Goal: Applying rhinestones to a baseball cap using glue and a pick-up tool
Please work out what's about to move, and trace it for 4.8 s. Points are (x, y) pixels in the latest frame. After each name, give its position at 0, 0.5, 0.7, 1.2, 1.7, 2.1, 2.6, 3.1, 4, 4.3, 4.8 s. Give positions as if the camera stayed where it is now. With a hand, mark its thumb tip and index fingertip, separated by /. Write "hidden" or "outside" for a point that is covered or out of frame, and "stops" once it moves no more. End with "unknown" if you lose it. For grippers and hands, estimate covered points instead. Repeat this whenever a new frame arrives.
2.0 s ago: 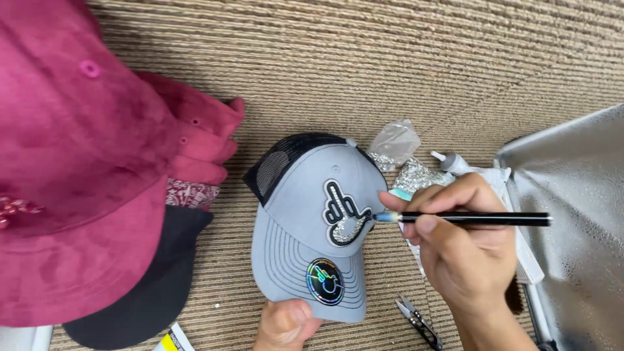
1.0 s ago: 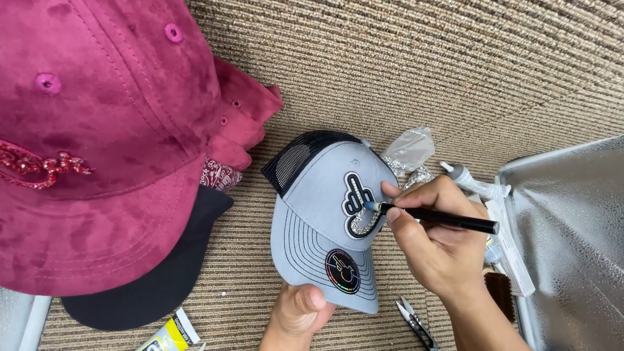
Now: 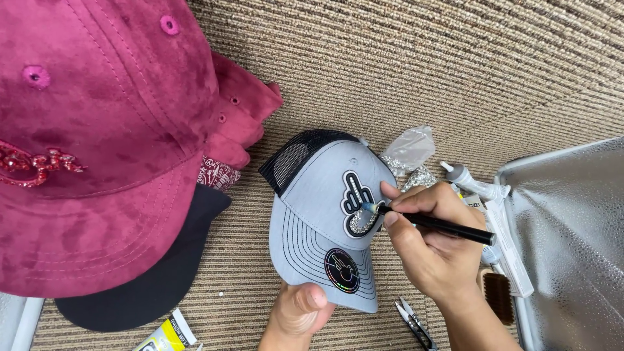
gray and black mesh baseball cap: (328, 217) (328, 216) (328, 217) (327, 215) (326, 216) (334, 213) (329, 199) (331, 211) (339, 199) (350, 196) (350, 197)
black pick-up pen with blue tip: (429, 222) (428, 221) (445, 211) (428, 220) (431, 217) (494, 214) (481, 321) (392, 343) (392, 324) stops
left hand: (327, 301)/(330, 214) (332, 300)/(330, 213) (329, 299)/(329, 211) (330, 297)/(329, 214) (329, 297)/(329, 213) (306, 270)/(323, 215) (291, 256)/(312, 205) (299, 259)/(316, 213) (331, 252)/(320, 226) (322, 243)/(323, 222) (323, 243)/(325, 222)
right hand: (391, 218)/(400, 216) (391, 215)/(401, 214) (409, 209)/(423, 205) (390, 214)/(401, 214) (392, 212)/(403, 210) (458, 209)/(474, 202) (454, 308)/(460, 294) (375, 348)/(384, 327) (386, 331)/(384, 311) (388, 325)/(386, 307) (383, 323)/(385, 307)

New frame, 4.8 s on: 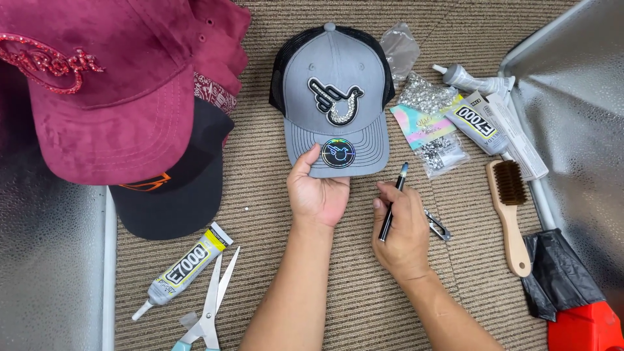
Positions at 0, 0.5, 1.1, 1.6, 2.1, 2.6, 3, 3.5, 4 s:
gray and black mesh baseball cap: (333, 100) (309, 107) (317, 100) (309, 105) (305, 109) (306, 108) (307, 109) (308, 108) (312, 107)
black pick-up pen with blue tip: (393, 203) (369, 210) (335, 219) stops
small black thread snips: (435, 224) (435, 224) hidden hidden hidden hidden hidden hidden (381, 78)
left hand: (316, 146)/(317, 131) (293, 159)/(301, 113) (303, 149)/(308, 109) (307, 153)/(309, 113) (313, 157)/(313, 116) (316, 160)/(313, 116) (319, 160)/(316, 118) stops
right hand: (377, 198)/(377, 184) (368, 223)/(357, 190) (425, 149)/(433, 151) (347, 81)/(340, 70) (340, 88)/(334, 78) (339, 92)/(334, 80) (339, 90)/(335, 76) (336, 90)/(334, 78) (357, 39)/(359, 30)

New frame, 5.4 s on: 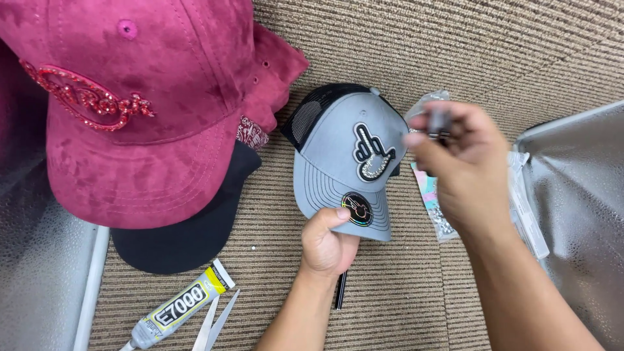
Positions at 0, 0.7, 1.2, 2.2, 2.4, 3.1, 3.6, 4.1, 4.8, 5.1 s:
gray and black mesh baseball cap: (348, 160) (351, 159) (365, 157) (376, 158) (374, 158) (376, 157) (381, 153) (359, 159) (344, 160) (344, 161)
black pick-up pen with blue tip: (342, 278) (347, 270) (559, 257) (513, 196) (510, 197) (507, 195) (558, 187) (497, 131) (445, 135) (441, 136)
small black thread snips: (439, 127) (411, 249) stops
left hand: (343, 216)/(348, 167) (323, 198)/(339, 160) (325, 197)/(343, 153) (338, 198)/(347, 148) (337, 198)/(346, 148) (338, 198)/(350, 149) (356, 225)/(366, 164) (377, 236)/(366, 172) (373, 232)/(361, 170) (374, 232)/(362, 171)
right hand: (416, 148)/(430, 114) (357, 301)/(338, 286) (563, 273)/(580, 275) (493, 198)/(486, 192) (490, 196)/(485, 190) (489, 195)/(483, 190) (535, 187)/(535, 181) (464, 138)/(470, 131) (417, 144)/(414, 139) (414, 143)/(412, 138)

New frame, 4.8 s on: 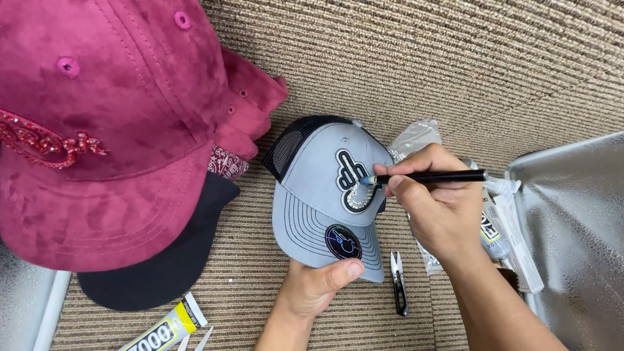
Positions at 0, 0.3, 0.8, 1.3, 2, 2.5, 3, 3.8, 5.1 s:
black pick-up pen with blue tip: (424, 177) (420, 178) (426, 174) (420, 179) (422, 177) (422, 176) (415, 176) (442, 331) (366, 309)
left hand: (355, 271)/(345, 205) (356, 272)/(345, 207) (356, 271)/(346, 207) (357, 270)/(343, 205) (356, 270)/(343, 205) (356, 269)/(342, 204) (353, 269)/(338, 201) (302, 231)/(318, 194) (329, 300)/(269, 237)
right hand: (399, 183)/(396, 178) (396, 181)/(393, 177) (403, 179)/(401, 176) (395, 180)/(391, 178) (397, 181)/(393, 177) (397, 183)/(392, 176) (392, 180)/(389, 176) (430, 326)/(431, 326) (410, 305)/(412, 308)

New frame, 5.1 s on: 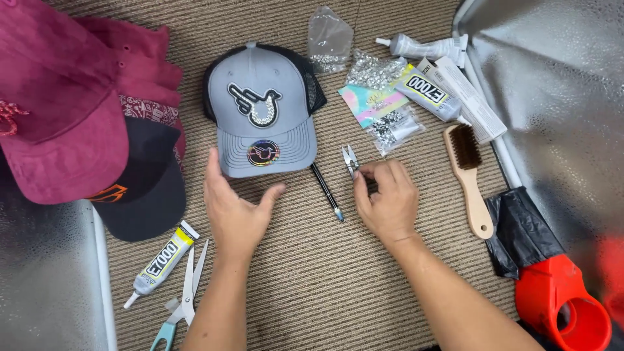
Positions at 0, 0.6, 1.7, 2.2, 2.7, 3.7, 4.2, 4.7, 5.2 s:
black pick-up pen with blue tip: (324, 186) (329, 186) (407, 80) (402, 81) (400, 83) (313, 77) (303, 85) (304, 82) (299, 86)
left hand: (283, 186)/(208, 148) (247, 177)/(225, 140) (240, 169)/(231, 154) (242, 168)/(232, 154) (249, 161)/(236, 157) (255, 168)/(236, 165) stops
right hand: (360, 171)/(363, 173) (332, 196)/(346, 193) (394, 90)/(389, 85) (388, 91)/(382, 88) (391, 92)/(384, 88) (290, 90)/(290, 85) (280, 94)/(281, 94) (282, 91)/(282, 92) (278, 94)/(277, 96)

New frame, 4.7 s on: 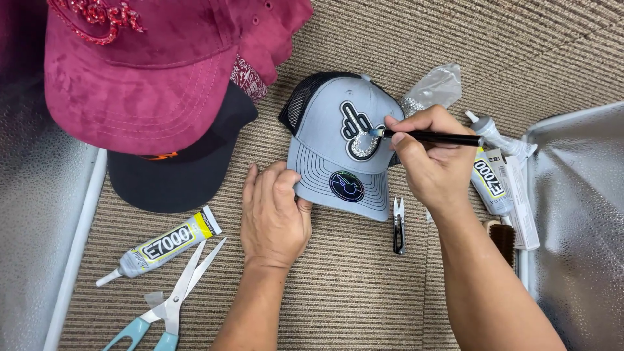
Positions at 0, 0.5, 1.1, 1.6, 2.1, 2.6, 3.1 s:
black pick-up pen with blue tip: (425, 137) (418, 138) (425, 137) (421, 138) (505, 143) (515, 183) (486, 179)
left hand: (317, 190)/(297, 176) (317, 189)/(298, 175) (317, 189)/(298, 174) (317, 188)/(299, 175) (303, 195)/(299, 173) (298, 189)/(298, 169) (299, 183)/(298, 169)
right hand: (396, 133)/(395, 133) (389, 132)/(387, 134) (393, 131)/(393, 133) (391, 131)/(391, 131) (482, 135)/(489, 131) (496, 186)/(499, 175) (469, 181)/(466, 175)

